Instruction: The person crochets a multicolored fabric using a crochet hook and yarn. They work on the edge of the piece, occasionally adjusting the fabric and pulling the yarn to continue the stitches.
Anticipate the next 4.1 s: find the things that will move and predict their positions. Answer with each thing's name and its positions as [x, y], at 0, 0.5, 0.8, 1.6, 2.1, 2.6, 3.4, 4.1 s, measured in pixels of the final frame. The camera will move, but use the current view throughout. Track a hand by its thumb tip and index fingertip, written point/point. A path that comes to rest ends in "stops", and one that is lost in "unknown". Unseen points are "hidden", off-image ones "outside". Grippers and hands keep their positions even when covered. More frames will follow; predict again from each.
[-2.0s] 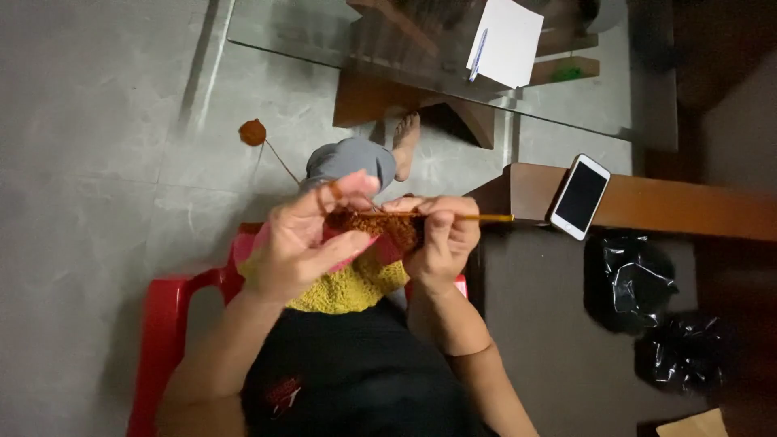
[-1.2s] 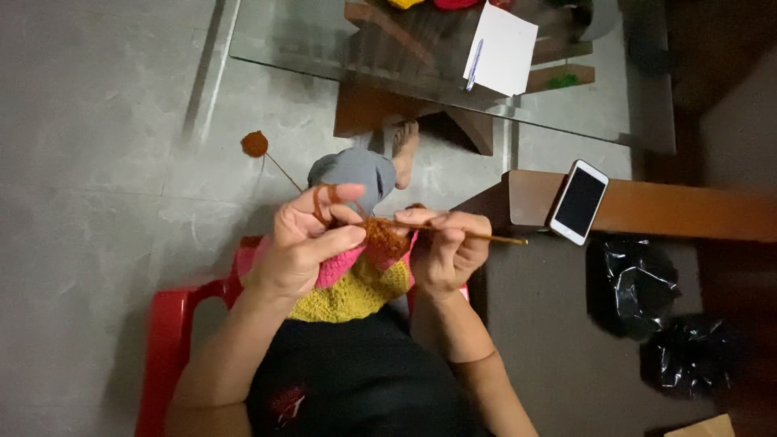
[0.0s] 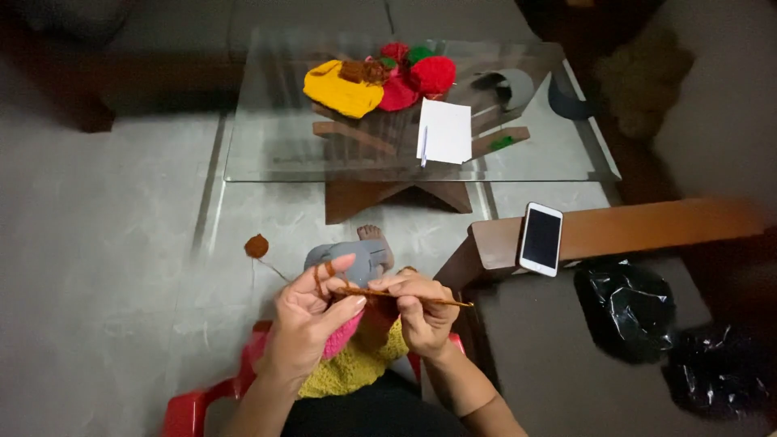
gold crochet hook: [403, 296] [401, 303] [388, 302] [388, 285] [376, 278] [372, 303] [396, 276] [387, 295]
yellow, pink and brown crocheted fabric: [352, 346] [347, 348] [326, 344] [323, 348] [330, 349] [315, 345] [318, 353] [324, 351]
left hand: [360, 300]/[354, 257] [343, 306]/[346, 280] [298, 290]/[292, 290] [350, 304]/[273, 232] [356, 300]/[265, 240] [347, 292]/[299, 253] [333, 306]/[293, 237] [355, 311]/[306, 250]
right hand: [404, 298]/[394, 293] [384, 300]/[377, 296] [379, 301]/[371, 299] [385, 284]/[378, 279] [376, 273]/[370, 272] [363, 287]/[338, 273] [395, 272]/[383, 277] [373, 294]/[361, 288]

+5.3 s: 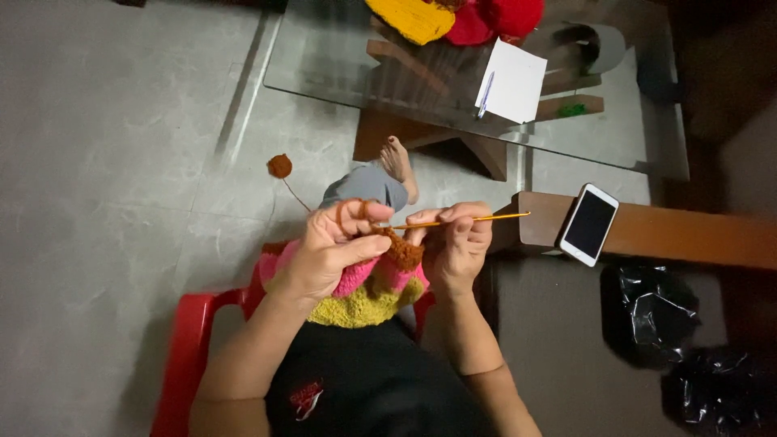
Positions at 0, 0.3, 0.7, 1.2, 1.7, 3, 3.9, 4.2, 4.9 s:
gold crochet hook: [454, 221] [458, 221] [457, 220] [452, 225] [432, 219] [445, 231] [452, 215] [450, 217] [435, 224]
left hand: [388, 247]/[388, 210] [382, 241]/[381, 215] [382, 244]/[381, 218] [383, 243]/[381, 220] [379, 235]/[375, 204] [381, 223]/[375, 199] [382, 224]/[379, 202] [383, 224]/[378, 203] [379, 225]/[374, 198]
right hand: [472, 221]/[451, 218] [471, 218]/[449, 219] [466, 216]/[446, 218] [458, 221]/[438, 223] [437, 217]/[415, 212] [430, 227]/[417, 223] [451, 212]/[430, 212] [451, 213]/[432, 212] [426, 222]/[406, 216]

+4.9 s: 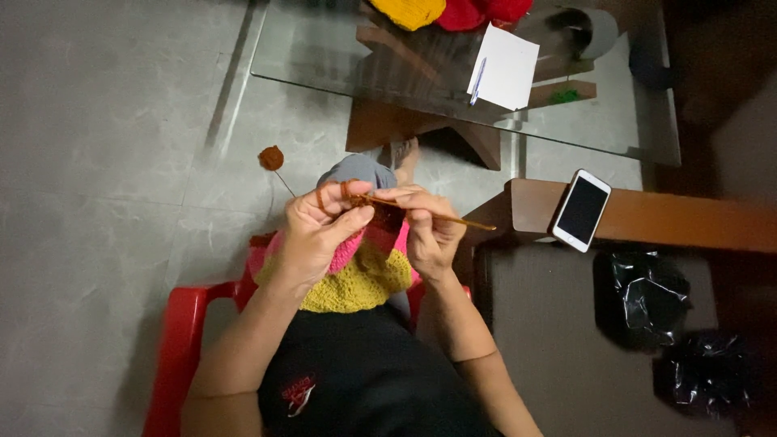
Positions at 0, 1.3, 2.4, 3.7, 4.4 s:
gold crochet hook: [427, 211] [433, 198] [434, 208] [420, 212] [401, 200]
left hand: [371, 214]/[366, 186] [371, 221]/[364, 195] [368, 219]/[361, 201] [354, 206]/[355, 181] [375, 221]/[309, 145]
right hand: [418, 209]/[398, 203] [428, 191]/[408, 198] [437, 207]/[412, 206] [407, 205]/[386, 199] [408, 196]/[387, 194]

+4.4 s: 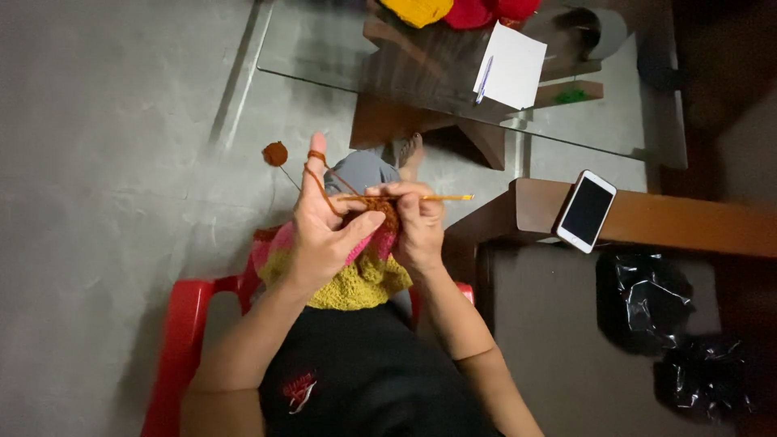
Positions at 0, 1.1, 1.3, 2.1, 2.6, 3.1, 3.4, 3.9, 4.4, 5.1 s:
gold crochet hook: [407, 198] [393, 223] [401, 209] [441, 214] [418, 195] [417, 213] [412, 198] [419, 215] [426, 224] [420, 196]
left hand: [381, 218]/[316, 140] [375, 215]/[306, 147] [376, 224]/[311, 140] [353, 248]/[370, 167] [373, 234]/[332, 148] [373, 227]/[333, 144] [365, 239]/[348, 163] [349, 217]/[338, 164] [369, 237]/[358, 170] [370, 226]/[338, 148]
right hand: [414, 194]/[393, 192] [379, 228]/[371, 214] [393, 207]/[382, 201] [440, 213]/[421, 214] [414, 189]/[398, 192] [407, 205]/[397, 192] [417, 191]/[402, 190] [403, 210]/[391, 209] [417, 223]/[392, 217] [413, 189]/[399, 196]

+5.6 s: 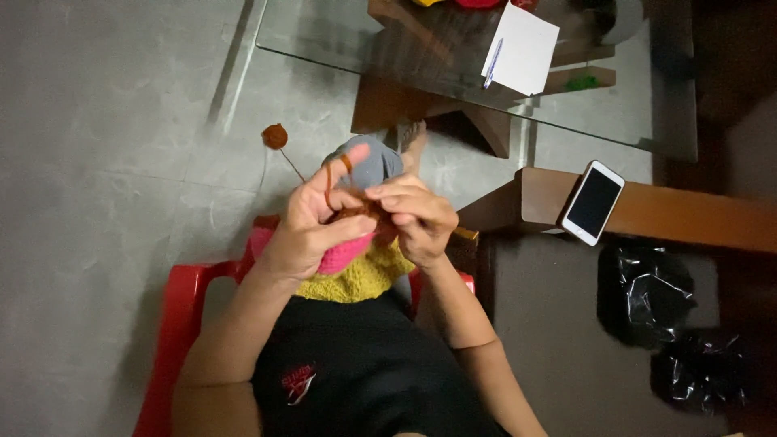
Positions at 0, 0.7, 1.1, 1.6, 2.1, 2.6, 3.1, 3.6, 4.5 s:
gold crochet hook: [422, 220] [433, 184] [447, 168] [431, 202] [410, 197] [415, 205] [449, 207] [434, 194] [441, 205]
left hand: [378, 230]/[366, 151] [375, 223]/[365, 153] [329, 201]/[315, 219] [392, 212]/[321, 125] [381, 209]/[306, 130] [374, 213]/[325, 127] [362, 215]/[348, 134] [381, 220]/[345, 134] [385, 225]/[373, 159]
right hand: [396, 218]/[379, 203] [425, 174]/[408, 181] [444, 161]/[428, 171] [403, 197]/[394, 192] [398, 194]/[390, 187] [408, 205]/[395, 194] [459, 206]/[436, 204] [418, 187]/[412, 181] [442, 198]/[428, 195]

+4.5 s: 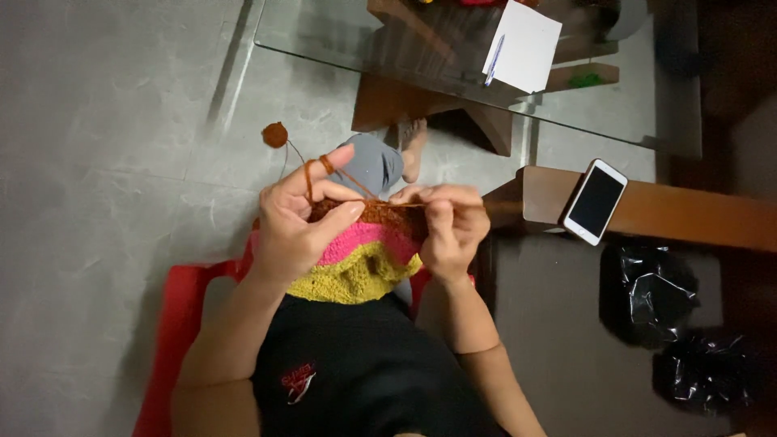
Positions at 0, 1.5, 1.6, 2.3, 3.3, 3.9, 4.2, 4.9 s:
gold crochet hook: [439, 205] [428, 186] [428, 188] [408, 203] [412, 209] [431, 198] [419, 220] [431, 215]
left hand: [383, 226]/[372, 159] [356, 216]/[354, 159] [330, 206]/[337, 153] [381, 221]/[348, 132] [378, 222]/[359, 146] [406, 256]/[364, 144] [393, 225]/[362, 144] [391, 233]/[391, 153]
right hand: [440, 198]/[427, 195] [434, 176]/[421, 181] [432, 178]/[417, 183] [399, 202]/[389, 190] [402, 196]/[392, 198] [437, 189]/[425, 192] [397, 218]/[401, 200] [426, 211]/[412, 200]

